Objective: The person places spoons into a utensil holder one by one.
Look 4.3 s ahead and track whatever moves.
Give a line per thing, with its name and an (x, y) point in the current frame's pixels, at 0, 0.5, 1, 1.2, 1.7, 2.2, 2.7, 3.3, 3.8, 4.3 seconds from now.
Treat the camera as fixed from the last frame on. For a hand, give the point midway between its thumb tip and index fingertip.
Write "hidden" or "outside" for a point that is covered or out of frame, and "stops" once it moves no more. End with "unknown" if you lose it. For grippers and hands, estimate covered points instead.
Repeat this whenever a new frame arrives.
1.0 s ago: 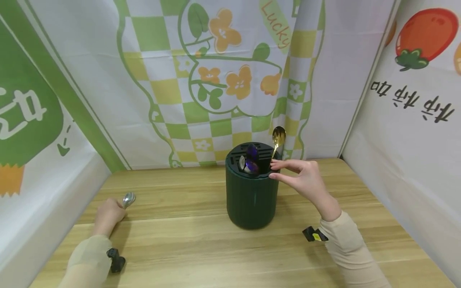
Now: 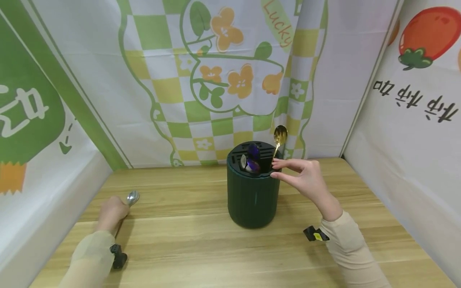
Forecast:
long silver spoon: (123, 218) (125, 218) (131, 216) (133, 214) (141, 208) (153, 199) (164, 190) (174, 181) (182, 173) (190, 163)
left hand: (119, 211) (124, 212) (130, 211) (131, 208) (138, 202) (149, 194) (160, 186) (172, 175) (181, 168) (187, 159)

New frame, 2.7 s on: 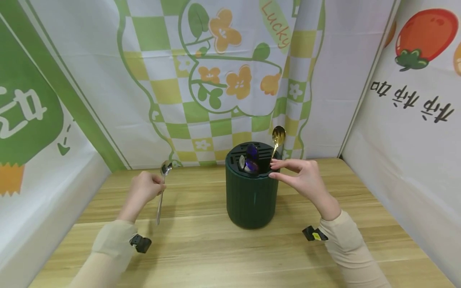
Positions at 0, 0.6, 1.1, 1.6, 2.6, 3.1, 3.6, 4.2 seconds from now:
long silver spoon: (163, 190) (173, 182) (181, 174) (189, 163) (207, 147) (213, 140) (221, 132) (230, 132)
left hand: (159, 186) (171, 176) (180, 168) (186, 159) (204, 143) (209, 137) (217, 131) (225, 129)

